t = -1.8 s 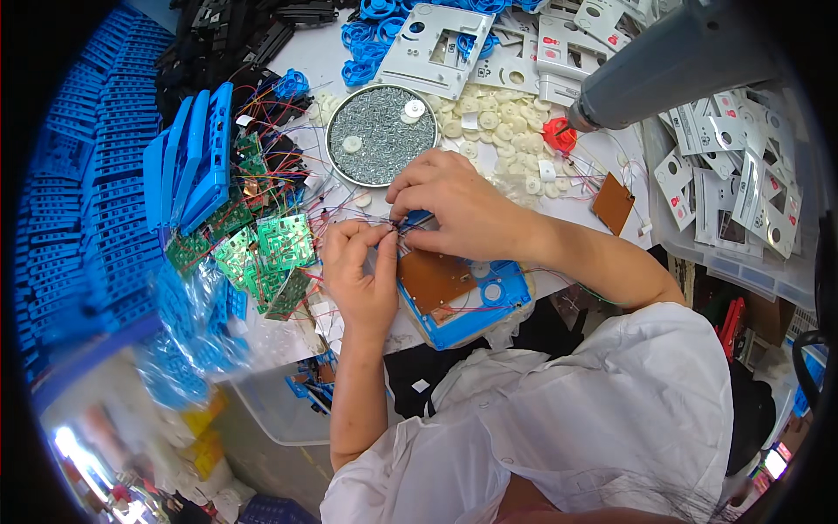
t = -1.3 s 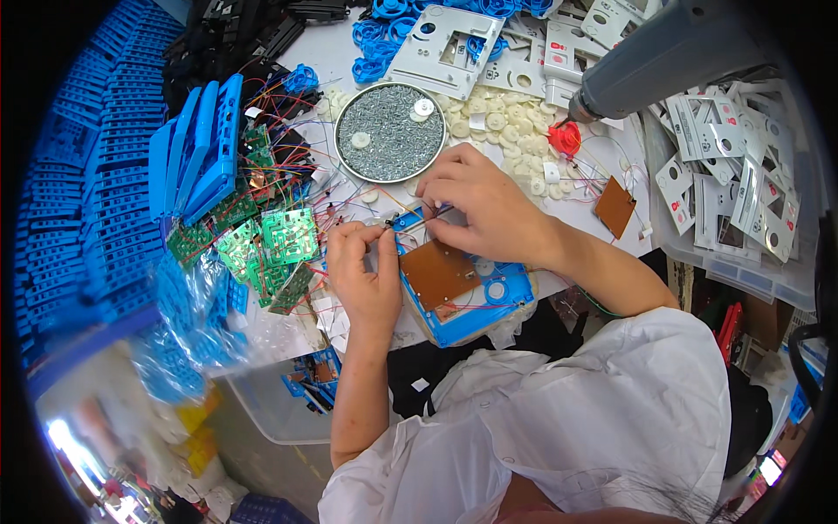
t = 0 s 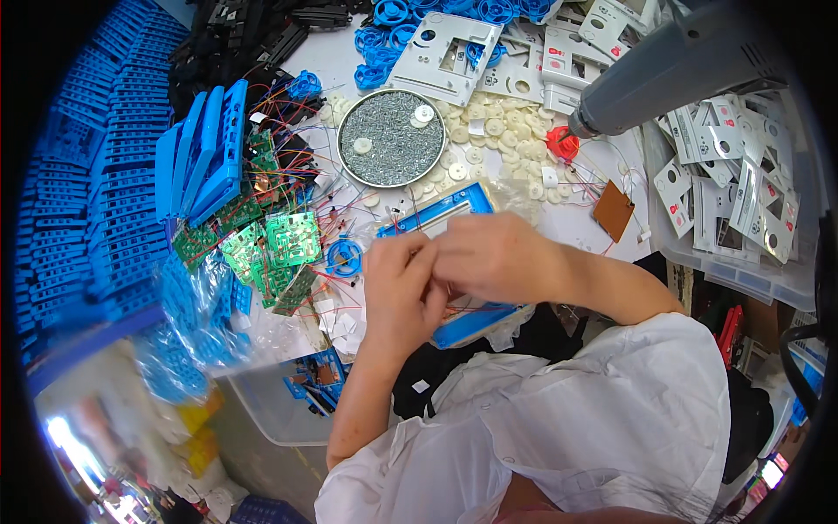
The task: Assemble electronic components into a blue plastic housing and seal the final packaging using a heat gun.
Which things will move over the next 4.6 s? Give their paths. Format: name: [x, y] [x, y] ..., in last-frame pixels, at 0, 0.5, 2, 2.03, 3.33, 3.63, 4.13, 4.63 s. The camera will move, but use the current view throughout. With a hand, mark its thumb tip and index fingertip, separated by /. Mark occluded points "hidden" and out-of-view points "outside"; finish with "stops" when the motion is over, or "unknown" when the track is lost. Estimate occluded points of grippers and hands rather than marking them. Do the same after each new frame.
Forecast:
blue plastic housing with circuit board: [469, 318] [469, 318] [461, 271] [462, 270] [463, 272] [462, 272] [465, 278] [475, 298]
left hand: [436, 272]/[436, 251] [456, 319]/[447, 269] [402, 230]/[399, 226] [401, 230]/[398, 226] [439, 235]/[441, 228] [441, 235]/[444, 228] [444, 244]/[459, 217] [453, 251]/[465, 214]
right hand: [451, 277]/[439, 268] [419, 196]/[411, 186] [498, 259]/[492, 252] [499, 261]/[492, 252] [469, 245]/[473, 238] [481, 261]/[475, 246] [483, 269]/[470, 248] [480, 272]/[472, 253]

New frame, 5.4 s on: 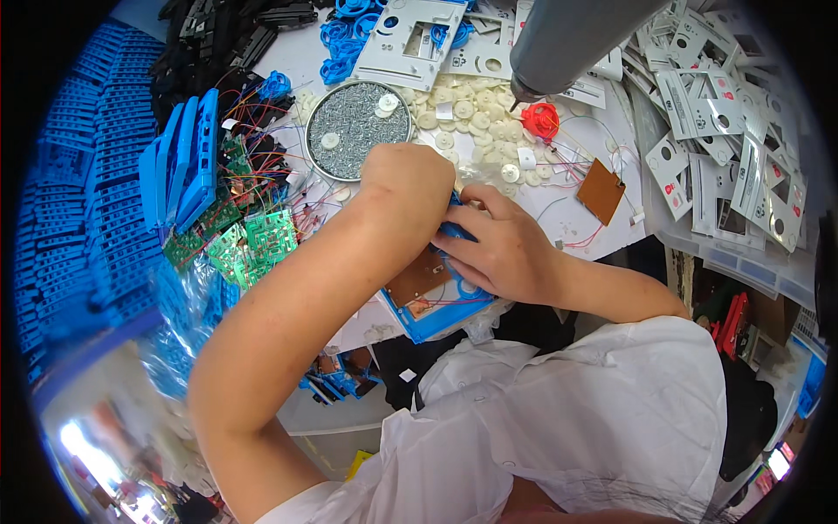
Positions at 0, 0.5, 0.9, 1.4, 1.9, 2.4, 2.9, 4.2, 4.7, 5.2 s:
blue plastic housing with circuit board: [435, 271] [428, 268] [428, 265] [422, 261] [421, 260] [409, 270] stops
left hand: [421, 216]/[414, 200] [422, 211]/[421, 195] [416, 221]/[421, 200] [364, 213]/[347, 213] [392, 243]/[385, 241] [395, 244]/[390, 243] [400, 251]/[395, 251] [386, 248]/[378, 244] [384, 247]/[373, 241] [379, 251]/[373, 246]
right hand: [458, 254]/[440, 237] [462, 258]/[436, 238] [463, 256]/[433, 235] [458, 257]/[430, 231] [462, 258]/[435, 232] [434, 255]/[403, 229] [403, 166]/[374, 138] [283, 32]/[281, 13] [362, 210]/[351, 199] [310, 115]/[306, 97]

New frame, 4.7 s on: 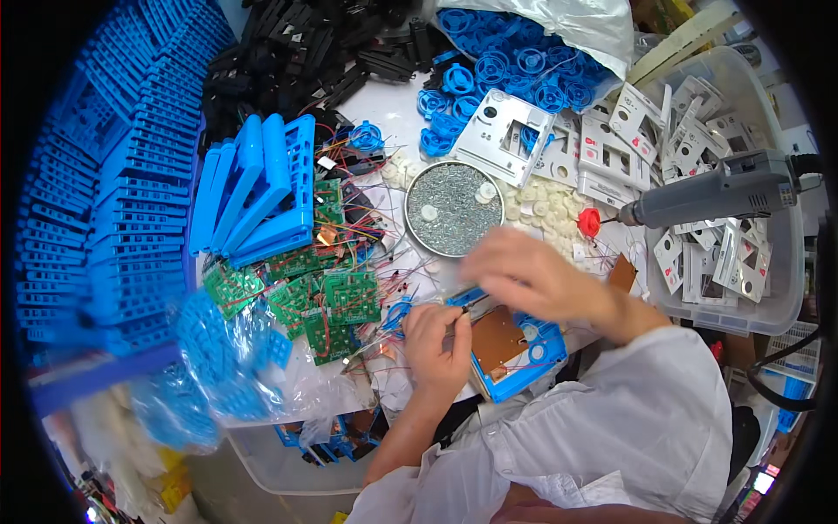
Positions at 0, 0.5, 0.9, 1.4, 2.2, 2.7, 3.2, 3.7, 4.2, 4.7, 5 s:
black plastic mechanism: [385, 63] [385, 63] [384, 51] [539, 319] [510, 315] [513, 329] [508, 331] [508, 336] [501, 341] [502, 339] [513, 337]
left hand: [465, 319]/[459, 313] [463, 322]/[462, 318] [467, 321]/[464, 318] [453, 330]/[453, 326] [461, 331]/[464, 325] [475, 333]/[477, 326] [477, 337]/[475, 336] [480, 343]/[478, 338] [487, 366]/[478, 331] [444, 269]/[434, 252] [452, 220]/[445, 220]
right hand: [485, 287]/[466, 275] [429, 185]/[417, 164] [392, 70]/[395, 48] [525, 281]/[506, 294] [518, 312]/[498, 287] [532, 338]/[511, 311] [532, 344]/[508, 318] [528, 351]/[498, 328] [520, 348]/[502, 333] [526, 350]/[497, 323] [539, 348]/[517, 315]

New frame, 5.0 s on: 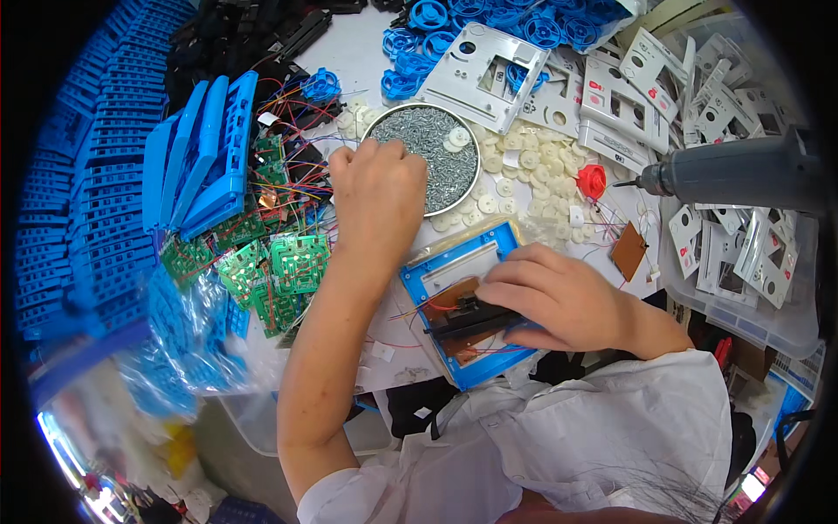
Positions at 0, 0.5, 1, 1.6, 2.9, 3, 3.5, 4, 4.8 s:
black plastic mechanism: [477, 321] [474, 312] [480, 306] [467, 312] [465, 301] [454, 288] [466, 279] [460, 262] [465, 267]
gray electric screwdriver: [746, 174] [736, 137] [685, 387] [644, 364] [699, 273] [771, 181] stops
left hand: [420, 173]/[412, 173] [438, 235]/[433, 229] [466, 335]/[466, 324] [462, 338]/[443, 312] [452, 325]/[433, 298] [440, 312]/[421, 287] [436, 322]/[412, 283] [452, 320]/[445, 272] [427, 311]/[402, 275]
right hand: [517, 332]/[486, 294] [652, 167]/[655, 33] [563, 446]/[574, 395] [522, 393]/[536, 351] [521, 332]/[530, 166] [521, 301]/[571, 182] [514, 289]/[478, 250] [504, 272]/[489, 239] [503, 268]/[499, 243]

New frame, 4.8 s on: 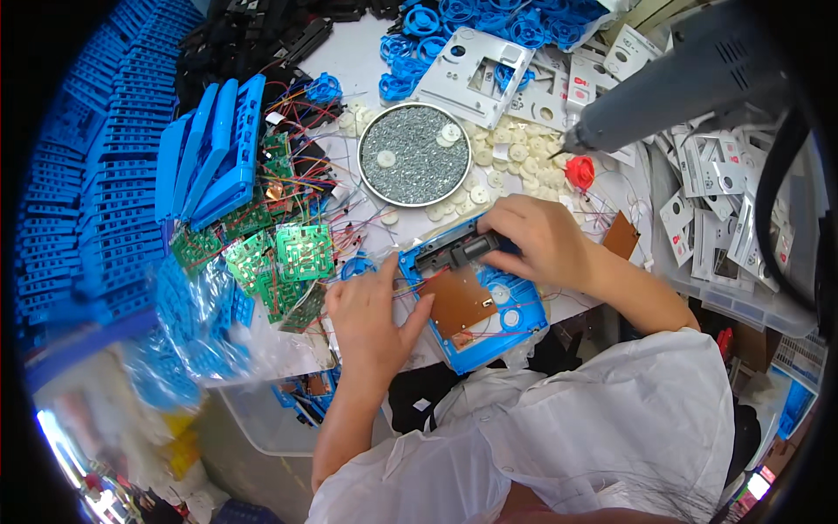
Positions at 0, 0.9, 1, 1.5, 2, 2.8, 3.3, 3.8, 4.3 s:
blue plastic housing with circuit board: [471, 296] [471, 296] [471, 296] [471, 296] [471, 296] [471, 296] [490, 303] [316, 447] [340, 410]
black plastic mechanism: [456, 252] [470, 245] [470, 245] [470, 245] [470, 245] [464, 249] [484, 278] [290, 436] hidden
gray electric screwdriver: [681, 81] [727, 137] [690, 92] [682, 68] [679, 254] [586, 215] [695, 78] [666, 45] [666, 45]
left hand: [422, 298]/[398, 262] [407, 163]/[399, 161] [417, 157]/[406, 157] [460, 201]/[441, 204] [476, 275]/[476, 266] [466, 269]/[456, 244] [468, 305]/[468, 269] [302, 444]/[285, 428] [359, 417]/[346, 406]
right hand: [494, 255]/[489, 230] [658, 145]/[729, 110] [622, 119]/[665, 72] [605, 115]/[588, 17] [566, 310]/[558, 242] [471, 232]/[491, 212] [576, 99]/[602, 26] [429, 122]/[424, 109] [403, 21]/[393, 13]

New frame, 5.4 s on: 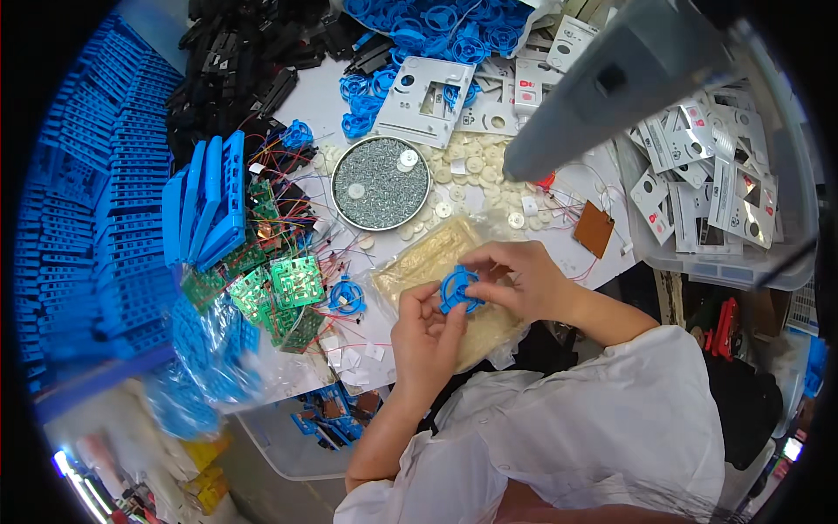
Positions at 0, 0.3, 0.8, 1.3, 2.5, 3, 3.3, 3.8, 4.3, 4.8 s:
blue plastic ring: [460, 290] [472, 299] [469, 291] [480, 295] stops
white printed faceplate: hidden hidden hidden hidden [545, 232] [444, 307] [391, 279] [370, 298] [377, 310] [377, 312]
empty blue plastic housing: hidden hidden hidden hidden hidden [110, 225] [285, 282] [331, 237] [343, 255] [339, 259]
left hand: [459, 307]/[439, 287] [475, 322]/[452, 302] [476, 335]/[475, 304] [475, 347]/[475, 312] [187, 224]/[192, 238] [124, 258]/[119, 255] [343, 340]/[316, 311] [391, 352]/[356, 315] [369, 363]/[353, 320] [387, 368]/[359, 329]
right hand: [471, 292]/[463, 263] [481, 296]/[473, 279] [478, 299]/[477, 290] [606, 175]/[612, 152] [602, 211]/[572, 172] [481, 248]/[457, 237] [473, 317]/[431, 283] [443, 358]/[421, 340] [435, 304]/[439, 291] [436, 297]/[429, 265]

